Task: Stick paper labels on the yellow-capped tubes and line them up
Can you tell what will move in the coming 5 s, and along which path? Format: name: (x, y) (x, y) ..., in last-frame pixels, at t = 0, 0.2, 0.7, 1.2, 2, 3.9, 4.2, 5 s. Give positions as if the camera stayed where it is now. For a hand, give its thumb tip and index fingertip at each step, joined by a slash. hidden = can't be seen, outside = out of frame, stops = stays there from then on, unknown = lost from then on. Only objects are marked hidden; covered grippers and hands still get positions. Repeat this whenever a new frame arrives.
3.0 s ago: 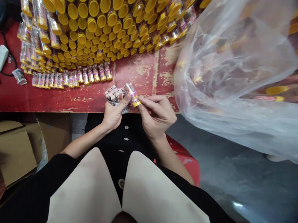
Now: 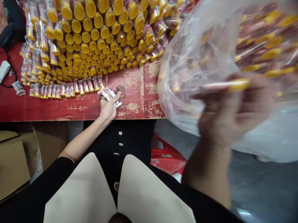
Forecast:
bunch of printed labels: (110, 97) (108, 97) (108, 97) (108, 101) (109, 104) (48, 110) (33, 101) (124, 103)
yellow-capped clear tube: hidden (137, 105) (134, 107) (136, 105) (127, 107) (48, 103) (39, 98) hidden
left hand: (120, 92)/(115, 89) (117, 91)/(112, 89) (114, 90)/(111, 89) (117, 93)/(114, 92) (120, 97)/(116, 95) (53, 107)/(46, 108) (41, 99)/(35, 100) (131, 106)/(128, 102)

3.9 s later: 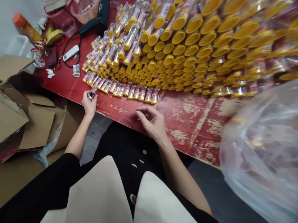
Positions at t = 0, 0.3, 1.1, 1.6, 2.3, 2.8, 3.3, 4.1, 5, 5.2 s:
bunch of printed labels: (92, 95) (86, 82) (184, 124) (187, 133) (183, 114) (167, 110) (167, 112) (173, 115) (169, 112) (170, 113)
yellow-capped clear tube: (95, 89) (93, 81) hidden hidden hidden hidden hidden hidden hidden hidden
yellow-capped clear tube: hidden hidden hidden hidden hidden (210, 131) (209, 132) (216, 135) (210, 138) (213, 142)
left hand: (97, 94)/(91, 92) (94, 83)/(88, 81) (196, 132)/(186, 125) (206, 125)/(202, 131) (206, 116)/(198, 115) (188, 112)/(175, 109) (189, 116)/(180, 110) (199, 116)/(186, 120) (192, 107)/(183, 117) (195, 110)/(185, 117)
right hand: (136, 112)/(136, 111) (145, 117)/(144, 115) (211, 120)/(210, 112) (200, 124)/(193, 116) outside (191, 122)/(196, 120) (193, 120)/(190, 121) (202, 122)/(197, 127) (212, 131)/(209, 119) (203, 138)/(217, 129)

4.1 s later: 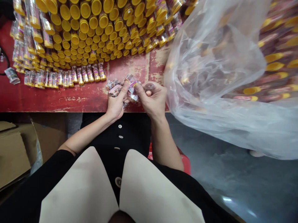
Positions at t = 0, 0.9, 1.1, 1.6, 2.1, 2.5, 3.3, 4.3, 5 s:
bunch of printed labels: (116, 89) (113, 88) (113, 88) (115, 89) (117, 90) (120, 94) (116, 100) (47, 110) (96, 87)
yellow-capped clear tube: (149, 92) (146, 97) (147, 99) (138, 94) (135, 91) (134, 91) (127, 90) hidden hidden
left hand: (132, 81)/(127, 89) (126, 76)/(125, 87) (128, 77)/(126, 87) (135, 85)/(125, 94) (133, 87)/(126, 94) (140, 98)/(133, 100) (133, 99)/(126, 103) (50, 104)/(49, 100) (112, 81)/(105, 83)
right hand: (135, 86)/(137, 91) (144, 90)/(142, 80) (140, 99)/(146, 87) (139, 106)/(145, 88) (138, 105)/(140, 92) (142, 101)/(141, 93) (134, 101)/(135, 98) (50, 105)/(56, 102) (174, 76)/(177, 65)

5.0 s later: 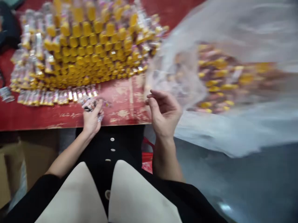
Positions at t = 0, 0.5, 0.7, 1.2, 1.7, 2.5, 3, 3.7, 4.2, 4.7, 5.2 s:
bunch of printed labels: (92, 105) (115, 99) (107, 98) (101, 103) (101, 105) (103, 108) (103, 112) (60, 119) (51, 125) (68, 115) (93, 102)
yellow-capped clear tube: hidden hidden (199, 96) (144, 116) (143, 118) (130, 114) (117, 114) (68, 109) (45, 100) hidden hidden
left hand: (105, 101)/(99, 102) (135, 94)/(123, 95) (126, 92)/(116, 96) (119, 98)/(112, 100) (116, 100)/(112, 101) (119, 107)/(113, 104) (118, 114)/(112, 113) (64, 112)/(68, 111) (56, 117)/(55, 116) unknown

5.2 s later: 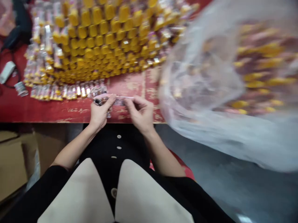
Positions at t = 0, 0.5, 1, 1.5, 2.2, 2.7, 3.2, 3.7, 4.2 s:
bunch of printed labels: (100, 97) (131, 92) (114, 93) (117, 95) (115, 97) (116, 97) (117, 97) (117, 104) (101, 106)
yellow-capped clear tube: hidden hidden (255, 104) (163, 109) (172, 109) (171, 109) (167, 110) (140, 108) (116, 104)
left hand: (116, 95)/(110, 99) (152, 96)/(142, 93) (130, 92)/(127, 91) (133, 96)/(129, 94) (130, 99)/(128, 96) (132, 101)/(130, 99) (134, 101)/(131, 100) (135, 103)/(128, 107) (118, 107)/(112, 109)
right hand: (124, 100)/(123, 105) (246, 83)/(247, 78) (271, 91)/(295, 79) (169, 119)/(166, 103) (162, 119)/(180, 95) (159, 115)/(184, 99) (156, 118)/(181, 104) (144, 122)/(150, 106) (124, 114)/(123, 109)

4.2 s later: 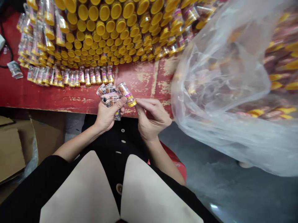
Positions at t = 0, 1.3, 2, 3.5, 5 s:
bunch of printed labels: (109, 96) (87, 96) (170, 82) (143, 86) (103, 97)
yellow-capped clear tube: hidden hidden hidden (193, 111) (117, 94)
left hand: (130, 98)/(121, 100) (90, 86)/(93, 85) (204, 87)/(178, 81) (168, 93)/(157, 85) (118, 95)/(115, 96)
right hand: (135, 106)/(136, 101) (101, 94)/(104, 98) (244, 82)/(258, 76) (185, 122)/(212, 107) (124, 101)/(124, 98)

